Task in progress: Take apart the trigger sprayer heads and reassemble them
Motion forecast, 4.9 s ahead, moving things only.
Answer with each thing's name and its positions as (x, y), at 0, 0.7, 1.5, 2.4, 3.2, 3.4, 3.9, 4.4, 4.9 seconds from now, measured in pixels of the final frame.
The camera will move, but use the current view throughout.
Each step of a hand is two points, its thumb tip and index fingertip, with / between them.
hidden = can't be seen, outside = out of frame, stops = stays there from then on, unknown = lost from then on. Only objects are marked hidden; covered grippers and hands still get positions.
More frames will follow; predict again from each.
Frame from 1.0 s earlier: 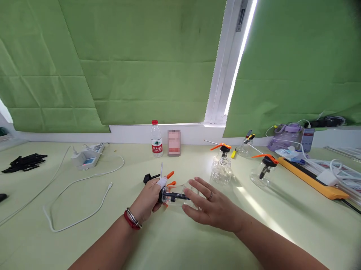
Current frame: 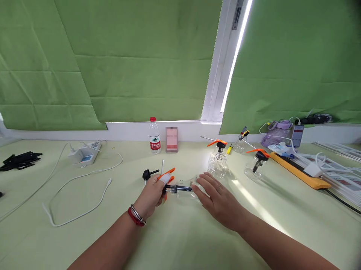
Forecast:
clear glass bottle: (193, 190) (238, 179) (241, 176) stops
black sprayer head with metal nozzle: (164, 187) (157, 180) (179, 177) (177, 194) stops
orange trigger lever: (168, 173) (162, 165) (173, 176) (184, 213) stops
black pump tube: (184, 189) (176, 180) (194, 180) (192, 193) stops
left hand: (170, 174)/(168, 184) (160, 168)/(158, 180) (175, 188)/(169, 169) (185, 197)/(178, 202) (185, 196)/(176, 203) stops
right hand: (203, 199)/(192, 188) (229, 188)/(243, 174) (197, 183)/(192, 186) (195, 195)/(190, 189) stops

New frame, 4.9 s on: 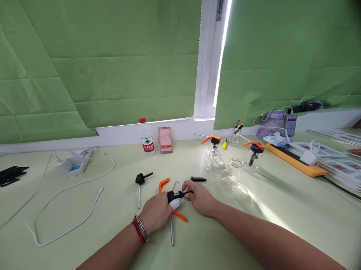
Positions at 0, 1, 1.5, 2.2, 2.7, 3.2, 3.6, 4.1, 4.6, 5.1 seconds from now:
black sprayer head with metal nozzle: (171, 197) (171, 196) (171, 196) (169, 198) (178, 206) (178, 206) (178, 206) (178, 206) (177, 207) (176, 201)
orange trigger lever: (180, 215) (180, 215) (180, 215) (176, 218) (181, 233) (182, 233) (182, 233) (182, 233) (180, 234) (177, 226)
black pump tube: (187, 193) (186, 192) (186, 192) (193, 191) (201, 183) (207, 178) (209, 175) (204, 187) stops
thin metal piston rod: hidden hidden hidden (177, 194) (187, 203) (188, 203) (188, 203) (187, 202) (185, 205) (182, 199)
left hand: (177, 199)/(169, 207) (178, 198)/(169, 206) (177, 198)/(169, 207) (174, 200)/(168, 209) (183, 213)/(173, 215) (183, 213)/(173, 214) (183, 213)/(173, 215) (183, 214)/(173, 215) (179, 217)/(172, 215) (176, 211)/(171, 209)
right hand: (189, 196)/(183, 193) (189, 195)/(182, 190) (189, 194)/(183, 192) (197, 193)/(193, 194) (202, 182)/(200, 186) (207, 178)/(207, 183) (210, 175)/(210, 179) (206, 192)/(205, 189) (191, 194)/(182, 194) (186, 198)/(186, 206)

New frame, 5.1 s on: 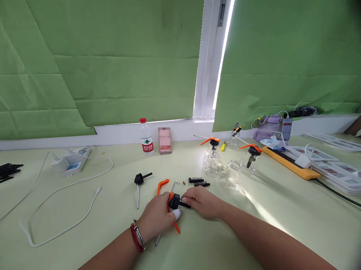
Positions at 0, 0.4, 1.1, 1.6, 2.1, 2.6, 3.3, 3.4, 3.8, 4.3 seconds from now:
black sprayer head with metal nozzle: (175, 201) (177, 202) (178, 203) (184, 219) (187, 244) (181, 230) (178, 214) (175, 201) (191, 174) (187, 181)
orange trigger lever: (176, 226) (173, 226) (167, 225) (166, 241) (173, 238) (171, 225) (168, 214) (166, 203) (159, 182) (158, 191)
thin metal piston rod: (182, 199) (184, 197) (184, 200) (184, 205) (181, 189) (174, 186) (173, 189) stops
left hand: (175, 211)/(170, 209) (176, 214)/(177, 212) (179, 218)/(183, 212) (184, 236)/(190, 225) outside/(185, 251) (175, 248)/(179, 237) (175, 229)/(181, 219) (176, 216)/(180, 208) (162, 186)/(165, 186) (153, 190)/(155, 193)
right hand: (185, 199)/(185, 206) (184, 196)/(185, 199) (186, 203)/(177, 197) (183, 203)/(178, 206) (177, 197)/(182, 200) (172, 194)/(175, 187) (173, 183)/(174, 192) (174, 185)/(173, 198) (192, 169)/(192, 173) (188, 178)/(189, 178)

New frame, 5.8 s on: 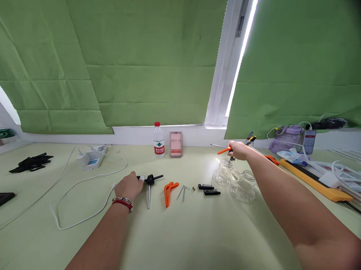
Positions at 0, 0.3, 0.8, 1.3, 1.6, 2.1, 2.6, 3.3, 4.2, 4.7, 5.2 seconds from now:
clear glass bottle: (228, 163) (224, 140) (183, 253) (172, 258) (170, 250) (169, 249) (167, 250) (166, 249) (162, 253) stops
black sprayer head with orange trigger: (233, 149) (240, 130) (196, 207) (178, 219) (173, 209) (169, 211) (168, 211) (167, 209) (167, 216) stops
black pump tube: hidden (227, 138) (185, 244) (173, 254) (170, 246) (167, 245) (166, 246) (165, 245) (162, 250) stops
small brass nozzle tip: hidden (218, 111) (174, 181) (183, 190) (188, 195) (195, 203) (195, 202) (196, 200) (194, 190) stops
left hand: (141, 178)/(137, 180) (142, 172)/(137, 175) (201, 243)/(194, 189) (176, 232)/(187, 220) (173, 213)/(185, 207) (181, 212)/(181, 210) (180, 213)/(179, 209) (178, 212)/(178, 208) (178, 219)/(180, 215) stops
right hand: (228, 153)/(229, 149) (232, 132)/(238, 127) (186, 205)/(199, 214) (194, 190)/(195, 204) (193, 194)/(200, 208) (192, 196)/(195, 203) (192, 197)/(196, 205) (193, 195)/(196, 201) (202, 188)/(197, 188) (212, 193)/(210, 192) (201, 193)/(194, 183)

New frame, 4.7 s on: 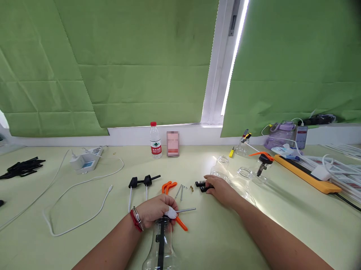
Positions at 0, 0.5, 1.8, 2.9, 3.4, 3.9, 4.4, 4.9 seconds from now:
clear glass bottle: (160, 254) (160, 253) (186, 206) (219, 201) (259, 201) (280, 201) stops
black sprayer head with orange trigger: (164, 216) (164, 216) (163, 198) (156, 190) (158, 190) (163, 191) (175, 198) (175, 205)
black pump tube: (161, 251) (160, 250) (184, 204) (176, 189) (178, 186) (184, 188) (193, 201) (193, 204)
left hand: (177, 219)/(178, 214) (177, 218)/(178, 214) (168, 180)/(169, 190) (158, 176)/(159, 184) (161, 178)/(160, 185) (169, 186)/(164, 185) (176, 190)/(177, 197) (188, 213)/(179, 210)
right hand: (209, 191)/(207, 190) (199, 192)/(192, 182) (192, 224)/(185, 196) (228, 211)/(220, 205) unknown

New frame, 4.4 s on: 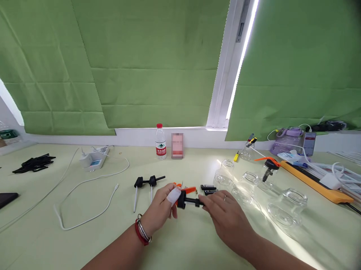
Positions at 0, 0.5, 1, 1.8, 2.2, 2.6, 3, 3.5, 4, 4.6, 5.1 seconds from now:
black sprayer head with orange trigger: (181, 199) (180, 205) (181, 206) (182, 204) (181, 204) (181, 203) (181, 203) (181, 202) (179, 203) (184, 214) (184, 214)
black pump tube: (199, 202) (198, 206) (200, 205) (197, 203) (197, 203) (197, 203) (196, 202) (197, 202) (199, 203) (212, 197) (219, 194)
left hand: (182, 190)/(183, 197) (193, 214)/(184, 211) (192, 212)/(182, 217) (191, 208)/(180, 214) (192, 206)/(180, 212) (192, 205)/(182, 213) (191, 204)/(183, 214) (191, 204)/(181, 212) (186, 207)/(179, 214) (189, 221)/(178, 221) (190, 221)/(180, 221)
right hand: (209, 207)/(197, 199) (199, 205)/(197, 209) (201, 207)/(198, 207) (198, 207)/(193, 202) (198, 206)/(194, 203) (198, 207)/(193, 203) (198, 206)/(193, 202) (198, 205)/(193, 201) (200, 206)/(198, 205) (212, 196)/(212, 199) (218, 193)/(219, 197)

